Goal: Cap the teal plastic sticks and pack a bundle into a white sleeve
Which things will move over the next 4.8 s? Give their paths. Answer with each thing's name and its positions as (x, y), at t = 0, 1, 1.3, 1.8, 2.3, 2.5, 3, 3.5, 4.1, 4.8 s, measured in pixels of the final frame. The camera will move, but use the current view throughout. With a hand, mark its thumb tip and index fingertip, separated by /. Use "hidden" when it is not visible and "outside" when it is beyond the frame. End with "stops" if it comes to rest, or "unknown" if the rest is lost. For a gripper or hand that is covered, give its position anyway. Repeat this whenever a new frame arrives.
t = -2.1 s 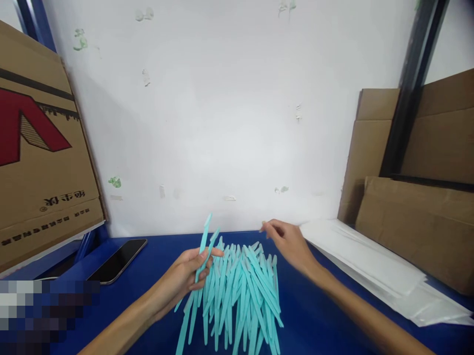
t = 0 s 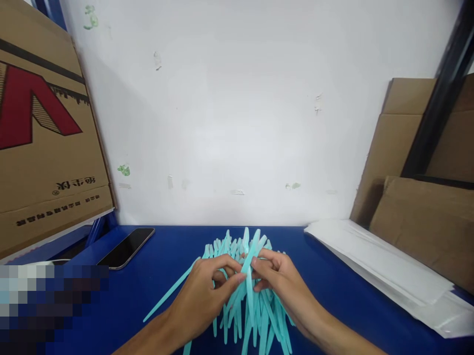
bundle of teal plastic sticks: (250, 264) (269, 251) (264, 256) (264, 260) (264, 261) (263, 261) (262, 262) (261, 261) (254, 264) (246, 264)
small bunch of teal plastic sticks: (170, 292) (170, 292) (175, 289) (190, 251) (190, 258) (191, 246) (197, 257) (202, 244) (231, 254) hidden
left hand: (246, 274)/(243, 283) (195, 253)/(186, 261) (189, 275)/(183, 277) (196, 254)/(191, 260) (188, 264)/(185, 268) (188, 255)/(188, 257) (200, 262)/(193, 271) (213, 234)/(212, 241) (239, 257)/(239, 277) (245, 262)/(235, 286)
right hand: (249, 257)/(250, 274) (269, 235)/(259, 243) (264, 241)/(258, 252) (264, 245)/(265, 261) (264, 246)/(263, 262) (264, 247)/(262, 261) (262, 246)/(262, 263) (262, 246)/(261, 259) (258, 255)/(253, 264) (244, 268)/(243, 271)

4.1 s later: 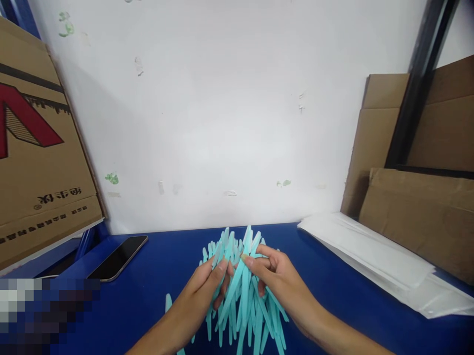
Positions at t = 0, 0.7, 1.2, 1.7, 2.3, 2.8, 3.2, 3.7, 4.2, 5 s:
bundle of teal plastic sticks: (244, 264) (237, 265) (186, 244) (189, 252) (193, 260) (193, 260) (193, 261) (189, 263) (178, 240) (182, 241)
left hand: (228, 259)/(231, 279) (235, 263)/(227, 288) (200, 233)/(196, 247) unknown
right hand: (246, 256)/(244, 265) (234, 270)/(235, 272) (249, 252)/(244, 249) (249, 261)/(244, 261) (246, 266)/(242, 274) (243, 269)/(240, 280) (242, 274)/(238, 284) stops

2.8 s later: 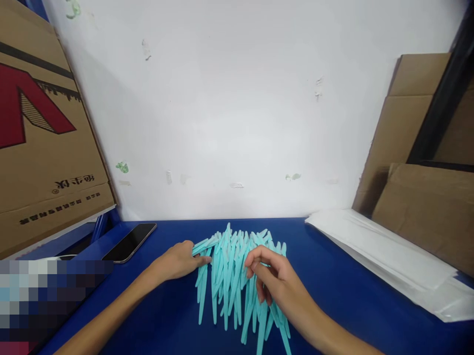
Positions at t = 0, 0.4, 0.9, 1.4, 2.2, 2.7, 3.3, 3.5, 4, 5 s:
bundle of teal plastic sticks: (199, 248) (200, 249) (195, 251) (185, 229) (189, 230) (185, 224) (235, 293) (234, 294) (210, 252) (214, 258)
white padded sleeve: (380, 249) (380, 249) (380, 249) (380, 249) (380, 249) (380, 249) (380, 249) (380, 249) (380, 246) (347, 275)
left hand: (213, 258)/(193, 261) (207, 259)/(192, 262) (194, 264)/(186, 265) (191, 231)/(187, 240) (203, 225)/(192, 243) (201, 223)/(192, 245) (226, 277)/(234, 281) (226, 283)/(231, 285) (211, 244)/(203, 258) (214, 246)/(200, 264)
right hand: (249, 259)/(246, 269) (249, 264)/(244, 273) (249, 263)/(244, 275) (250, 261)/(245, 272) (250, 263)/(245, 271) (252, 258)/(246, 259) (251, 307)/(238, 257) (246, 315)/(229, 263) (321, 230)/(335, 210) (308, 211)/(297, 256)

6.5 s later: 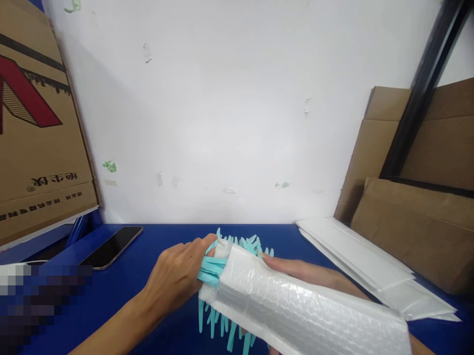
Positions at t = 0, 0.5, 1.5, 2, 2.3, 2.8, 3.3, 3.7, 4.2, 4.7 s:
bundle of teal plastic sticks: (212, 269) (211, 267) (211, 272) (212, 276) (213, 272) (208, 264) (212, 245) hidden hidden hidden
white padded sleeve: (308, 307) (302, 310) (302, 311) (300, 312) (299, 311) (293, 306) (305, 269) (311, 248) (279, 276) (248, 291)
left hand: (209, 251)/(215, 241) (197, 257)/(209, 237) (195, 277)/(212, 259) (202, 273)/(225, 252) (201, 274)/(226, 252) (192, 260)/(214, 240) (204, 245)/(206, 222) (207, 263)/(220, 249) (258, 328)/(258, 273) (232, 278)/(237, 258)

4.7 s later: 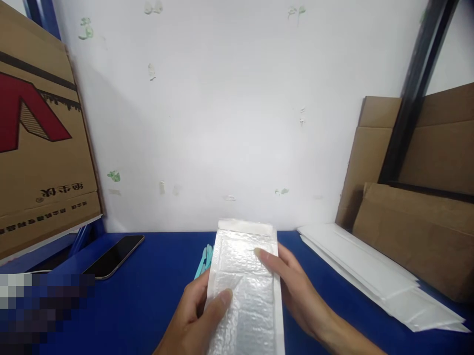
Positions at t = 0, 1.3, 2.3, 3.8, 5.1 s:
white padded sleeve: (245, 299) (229, 309) (226, 315) (319, 288) (313, 286)
left hand: (230, 287)/(237, 266) (220, 260)/(216, 245) (216, 261)/(213, 262) (204, 249)/(209, 256) (209, 262)/(194, 278)
right hand: (262, 252)/(246, 238) (257, 250)/(245, 245) (263, 262)/(248, 260) (278, 240)/(282, 248) (297, 225)/(295, 217)

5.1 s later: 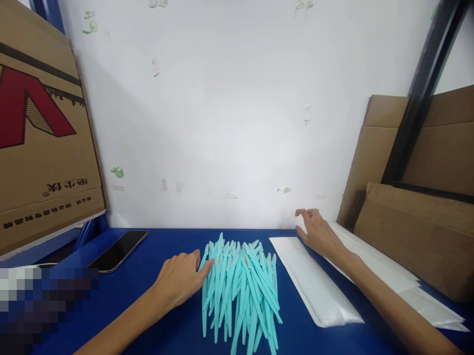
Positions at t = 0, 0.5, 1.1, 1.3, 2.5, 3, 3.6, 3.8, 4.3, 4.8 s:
pair of teal plastic sticks: hidden hidden (174, 294) (182, 281) (182, 255) (191, 265) (189, 253) (188, 249) (218, 250) (212, 250)
left hand: (211, 258)/(197, 273) (214, 262)/(200, 273) (196, 259)/(193, 266) (200, 248)/(197, 253) (191, 258)/(178, 268) (194, 264)/(188, 265) unknown
right hand: (299, 224)/(296, 216) (287, 234)/(280, 226) (287, 236)/(279, 229) (287, 237)/(279, 231) (286, 241)/(278, 236) (285, 242)/(277, 238) (285, 243)/(276, 239) (283, 241)/(275, 237) (242, 220)/(235, 202) (212, 257)/(207, 220)

